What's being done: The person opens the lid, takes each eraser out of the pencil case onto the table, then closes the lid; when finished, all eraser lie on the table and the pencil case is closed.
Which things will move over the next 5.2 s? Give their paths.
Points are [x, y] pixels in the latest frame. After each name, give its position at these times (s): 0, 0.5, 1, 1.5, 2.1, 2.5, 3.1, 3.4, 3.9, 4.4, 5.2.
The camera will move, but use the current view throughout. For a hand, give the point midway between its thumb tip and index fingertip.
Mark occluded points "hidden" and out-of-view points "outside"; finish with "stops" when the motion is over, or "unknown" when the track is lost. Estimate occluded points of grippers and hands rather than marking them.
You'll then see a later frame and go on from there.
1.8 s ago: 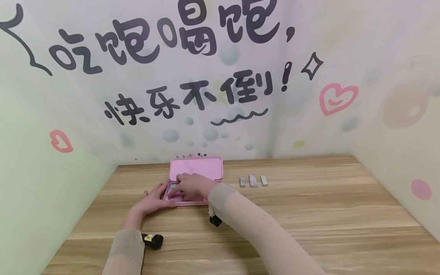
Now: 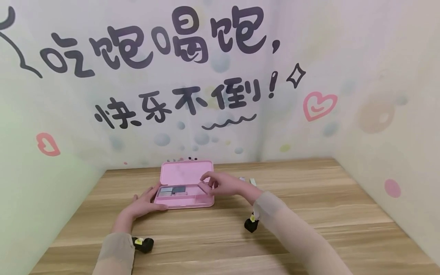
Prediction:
dark pink eraser: [206, 188] [227, 180] [247, 178] [260, 177] [264, 179] [264, 182] stops
right hand: [204, 187] [226, 180] [245, 177] [257, 176] [261, 179] [262, 181] [261, 182] [261, 183] [260, 179] [236, 176] [193, 184]

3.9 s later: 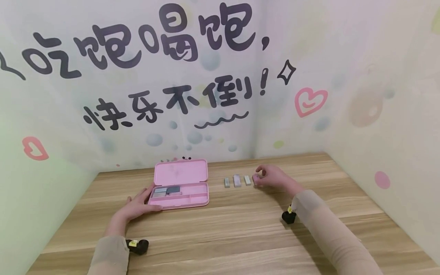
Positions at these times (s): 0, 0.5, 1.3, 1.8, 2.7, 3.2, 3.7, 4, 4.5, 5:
light purple eraser: [175, 194] [175, 194] [175, 194] [175, 194] [174, 193] [175, 192] [184, 186] [190, 183] [195, 182] [206, 181]
right hand: [254, 176] [229, 174] [186, 183] [177, 189] [174, 192] [176, 192] [184, 185] [190, 182] [195, 182] [205, 182]

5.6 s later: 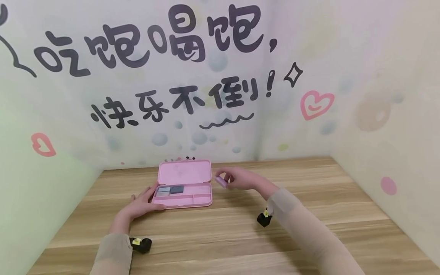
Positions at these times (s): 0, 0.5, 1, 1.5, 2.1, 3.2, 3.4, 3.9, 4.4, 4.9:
light purple eraser: [221, 182] [229, 185] [232, 192] [232, 196] stops
right hand: [220, 181] [229, 186] [232, 193] [231, 197] [231, 199] [206, 183] [195, 181] [182, 184] [176, 189] [176, 189]

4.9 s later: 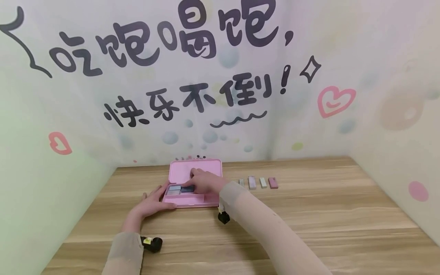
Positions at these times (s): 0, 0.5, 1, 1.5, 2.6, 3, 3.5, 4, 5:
dark blue eraser: [187, 189] [189, 189] [190, 189] [193, 186] [218, 179] [232, 182] [247, 185] [255, 187] [255, 196]
right hand: [186, 189] [187, 189] [188, 190] [192, 187] [216, 181] [230, 184] [245, 187] [252, 188] [252, 198]

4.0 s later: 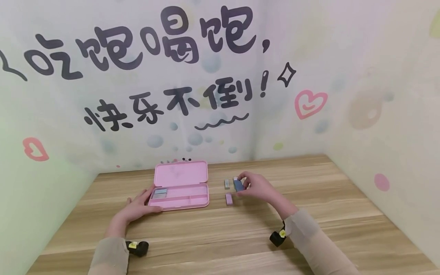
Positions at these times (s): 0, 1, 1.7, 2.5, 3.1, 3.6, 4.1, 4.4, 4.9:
dark blue eraser: [239, 186] [239, 195] stops
right hand: [236, 187] [237, 197] [237, 199] [236, 199] [236, 195] [213, 185] [182, 182] [172, 187] [162, 189]

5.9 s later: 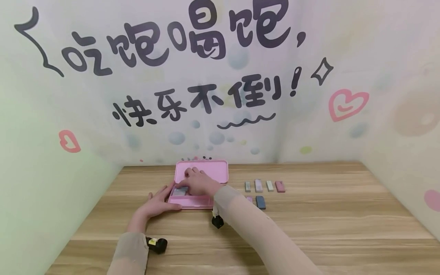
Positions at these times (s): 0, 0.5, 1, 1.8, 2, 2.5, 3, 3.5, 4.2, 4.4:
light blue eraser: [181, 189] [183, 189] [184, 189] [186, 188] [189, 182] [208, 181] [237, 184] [257, 189] [273, 194] [274, 196]
right hand: [181, 189] [181, 189] [182, 189] [184, 185] [187, 182] [207, 181] [235, 185] [255, 191] [271, 196] [272, 198]

